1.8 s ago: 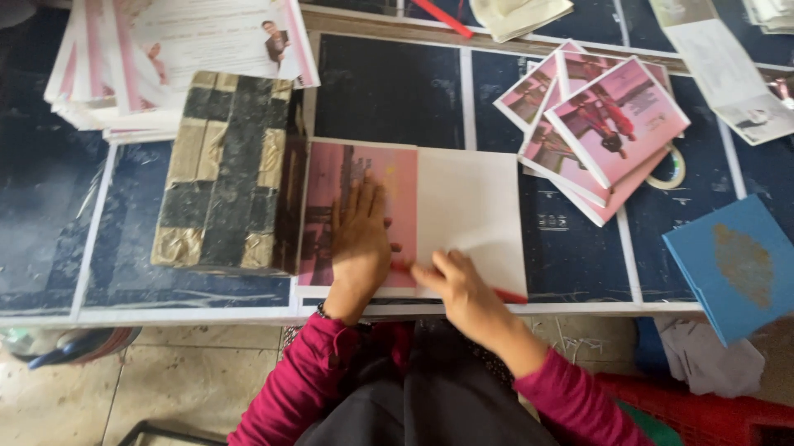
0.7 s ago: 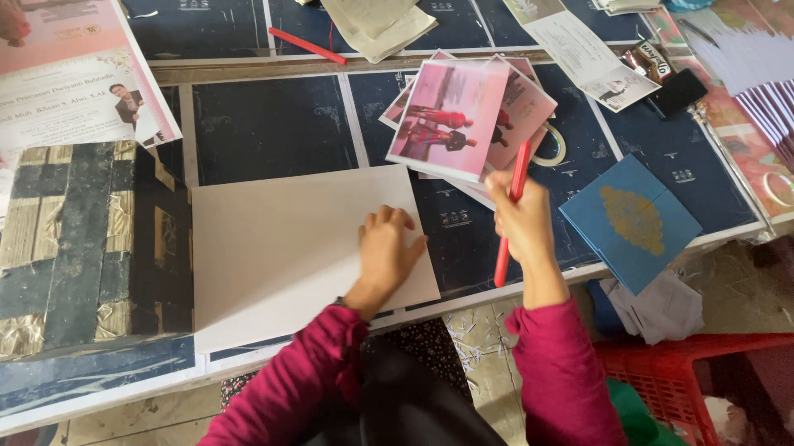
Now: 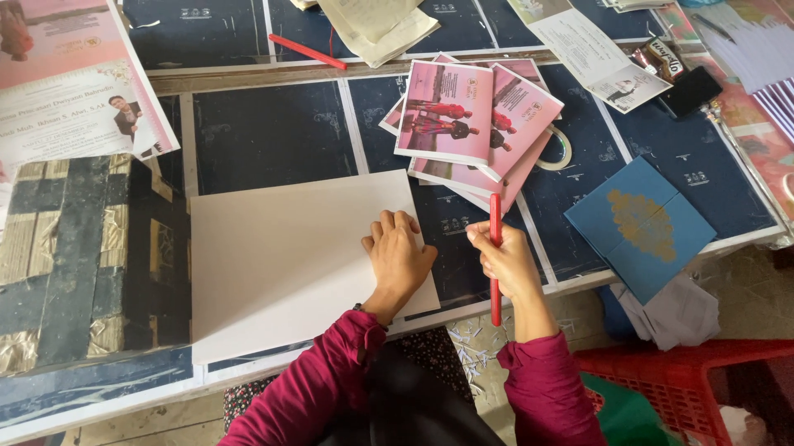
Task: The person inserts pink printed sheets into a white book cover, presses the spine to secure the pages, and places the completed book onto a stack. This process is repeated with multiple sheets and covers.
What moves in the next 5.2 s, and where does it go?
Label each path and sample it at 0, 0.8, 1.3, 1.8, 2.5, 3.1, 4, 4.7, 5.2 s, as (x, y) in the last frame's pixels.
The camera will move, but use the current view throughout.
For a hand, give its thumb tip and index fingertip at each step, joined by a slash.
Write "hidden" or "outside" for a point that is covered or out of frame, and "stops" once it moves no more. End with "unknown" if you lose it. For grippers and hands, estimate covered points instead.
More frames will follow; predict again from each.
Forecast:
red creasing stick: (496, 259) (510, 284) (514, 293) (520, 294) (332, 259) (311, 275) (360, 311) (358, 311) (351, 322)
pink printed invitation sheet: (308, 263) (306, 265) (305, 267) (310, 262) (285, 251) (266, 259) (274, 264) stops
left hand: (422, 255)/(415, 234) (416, 240)/(421, 235) (423, 257)/(424, 247) (426, 250)/(427, 243) (231, 287)/(236, 271) (247, 247)/(250, 232) (279, 258)/(272, 221) (284, 261)/(274, 222) (269, 255)/(269, 232)
right hand: (468, 234)/(468, 231) (486, 254)/(484, 253) (490, 263)/(487, 261) (496, 265)/(493, 261) (293, 270)/(293, 223) (256, 289)/(245, 251) (344, 306)/(297, 299) (333, 308)/(304, 303) (308, 303)/(324, 293)

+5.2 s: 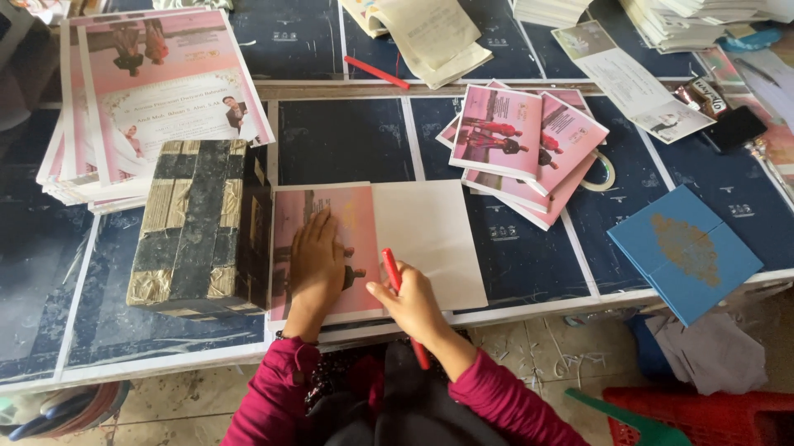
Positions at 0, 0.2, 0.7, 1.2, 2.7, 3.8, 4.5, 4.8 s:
red creasing stick: (406, 308) (395, 311) (557, 212) (564, 300) (399, 258) (426, 317) (536, 234) (564, 268)
pink printed invitation sheet: (325, 256) (322, 253) (519, 106) (511, 108) stops
pink printed invitation sheet: (428, 242) (428, 242) (428, 242) (428, 242) (329, 254) (333, 256) (497, 143) (549, 151)
left hand: (338, 240)/(338, 220) (332, 234)/(332, 219) (413, 241)/(413, 232) (472, 251)/(464, 234) (356, 240)/(340, 211) (356, 258)/(340, 218) (407, 233)/(398, 217) (478, 250)/(464, 227)
right hand: (369, 286)/(382, 280) (367, 282)/(374, 288) (549, 158)/(534, 181) (542, 262)/(539, 258) (375, 255)/(360, 233) (398, 320)/(365, 312) (518, 191)/(517, 196) (532, 223)/(530, 236)

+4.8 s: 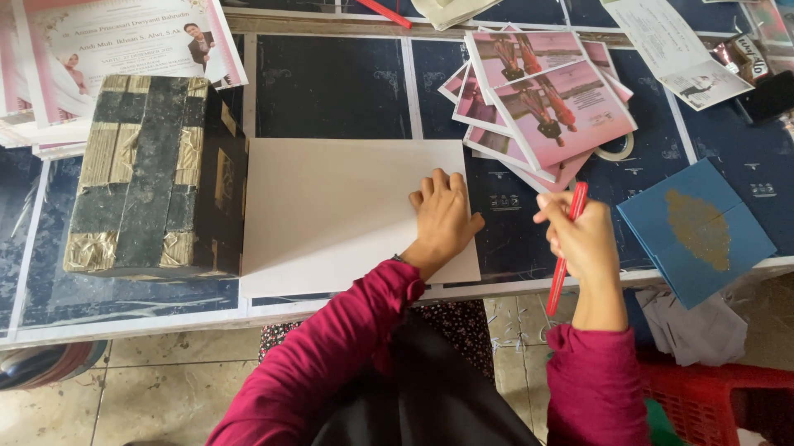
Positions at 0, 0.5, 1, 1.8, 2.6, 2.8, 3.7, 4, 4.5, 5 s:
red creasing stick: (567, 249) (559, 270) (406, 229) (385, 245) (400, 167) (400, 199) (458, 240) (595, 210) (571, 214) (362, 211)
pink printed invitation sheet: (357, 216) (344, 214) (308, 199) (285, 210) (300, 215) (305, 217) (385, 164) (530, 121) (535, 103) (535, 103)
pink printed invitation sheet: hidden hidden (374, 196) (374, 196) (374, 196) (374, 196) (374, 196) (374, 196) (349, 211) (296, 202)
left hand: (474, 221)/(461, 196) (470, 210)/(452, 191) (283, 206)/(299, 172) (333, 202)/(321, 175) (342, 237)/(321, 179) (342, 238)/(322, 179) (328, 190)/(333, 177) (468, 210)/(452, 203) (468, 218)/(455, 186) (277, 221)/(292, 196)
right hand: (537, 196)/(532, 211) (532, 225)/(524, 223) (367, 226)/(369, 191) (338, 224)/(326, 191) (357, 150)/(341, 143) (357, 184)/(350, 185) (437, 199)/(439, 192) (606, 156)/(596, 156) (578, 182)/(561, 172) (324, 217)/(327, 167)

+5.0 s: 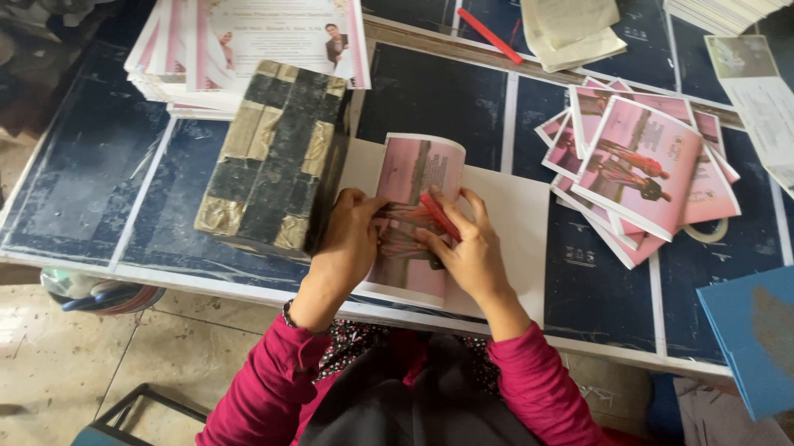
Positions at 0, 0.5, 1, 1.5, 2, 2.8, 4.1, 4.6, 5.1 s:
red creasing stick: (457, 237) (437, 243) (494, 243) (476, 293) (478, 220) (477, 283) (470, 247) (444, 253) (503, 276)
pink printed invitation sheet: (414, 219) (376, 219) (381, 219) (382, 221) (384, 223) (405, 218) (655, 156) stops
pink printed invitation sheet: (511, 235) (511, 235) (511, 235) (511, 235) (511, 235) (511, 235) (410, 216) (389, 224) (387, 224)
left hand: (369, 224)/(387, 205) (377, 222)/(395, 190) (428, 229)/(423, 191) (411, 228)/(420, 190) (413, 229)/(413, 190) (420, 224)/(427, 203) (367, 222)/(383, 194) (379, 217)/(400, 183) (436, 243)/(430, 193)
right hand: (418, 234)/(433, 187) (387, 237)/(390, 195) (466, 223)/(444, 196) (459, 287)/(423, 267) (454, 202)/(434, 188) (458, 256)/(457, 259) (429, 242)/(446, 196) (393, 247)/(401, 200) (478, 252)/(465, 221)

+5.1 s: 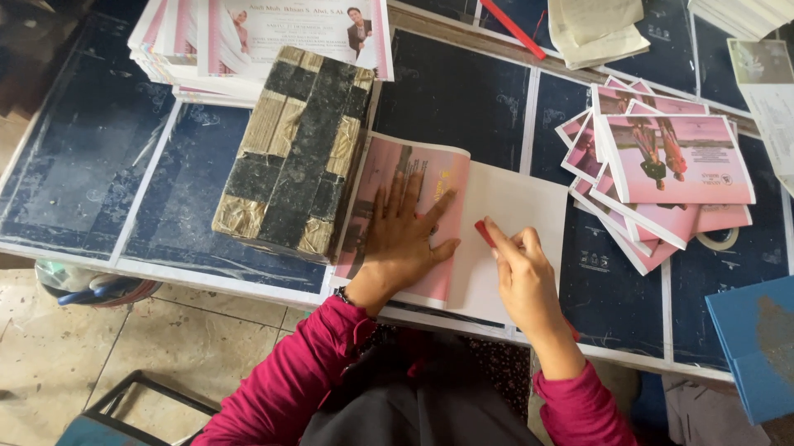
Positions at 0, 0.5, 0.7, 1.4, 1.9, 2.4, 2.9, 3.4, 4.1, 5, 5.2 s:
red creasing stick: (526, 280) (502, 289) (505, 217) (507, 328) (506, 295) (688, 313) (629, 321) (474, 258) (500, 256) (500, 226) (494, 323)
pink printed invitation sheet: (403, 221) (399, 223) (398, 222) (394, 218) (417, 199) (671, 164) (704, 108) stops
pink printed invitation sheet: (511, 235) (511, 235) (511, 235) (511, 235) (511, 235) (511, 235) (446, 230) (405, 218) (397, 220) stops
left hand: (458, 244)/(453, 193) (436, 228)/(439, 189) (434, 226)/(436, 189) (428, 231)/(438, 192) (426, 209)/(425, 198) (564, 280)/(555, 257) (550, 259)/(561, 225) (376, 236)/(384, 205) (456, 238)/(444, 192) (433, 225)/(440, 189) (429, 231)/(438, 193)
right hand: (500, 254)/(488, 222) (471, 281)/(446, 267) (473, 200)/(452, 187) (476, 312)/(441, 292) (488, 258)/(489, 256) (679, 266)/(672, 257) (612, 276)/(605, 265) (409, 244)/(428, 204) (474, 242)/(467, 213) (471, 203)/(454, 190) (466, 315)/(436, 299)

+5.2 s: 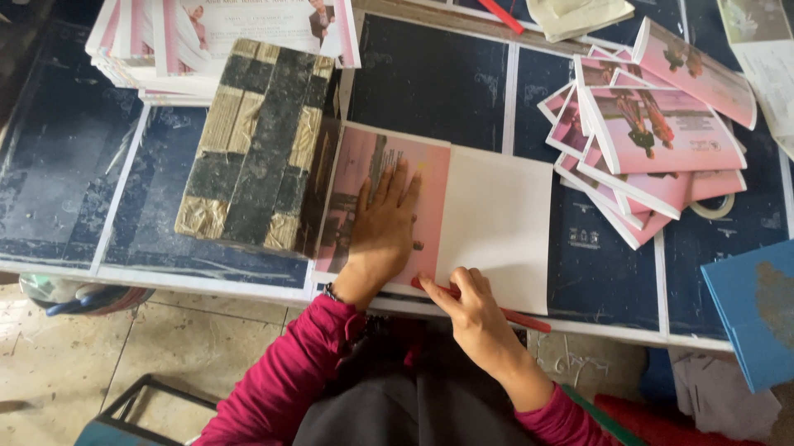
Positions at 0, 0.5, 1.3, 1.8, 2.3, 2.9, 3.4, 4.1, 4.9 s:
red creasing stick: (481, 305) (446, 294) (657, 301) (616, 305) (465, 247) (461, 247) (487, 294) (477, 298) (520, 285)
pink printed invitation sheet: (383, 211) (379, 208) (656, 141) stops
pink printed invitation sheet: (496, 227) (496, 227) (496, 227) (458, 231) (392, 209) (366, 209) (368, 207) (372, 214) (481, 201)
left hand: (413, 216)/(419, 177) (399, 199)/(404, 184) (554, 251)/(545, 237) (538, 235)/(548, 204) (357, 225)/(360, 188) (421, 206)/(401, 171) (418, 210)/(424, 177) (418, 234)/(415, 180) (411, 195)/(418, 183)
right hand: (454, 298)/(422, 284) (415, 255)/(434, 242) (634, 252)/(627, 248) (587, 261)/(581, 254) (392, 233)/(413, 186) (414, 227)/(404, 189) (459, 282)/(424, 273) (443, 289)/(417, 277) (500, 242)/(503, 237)

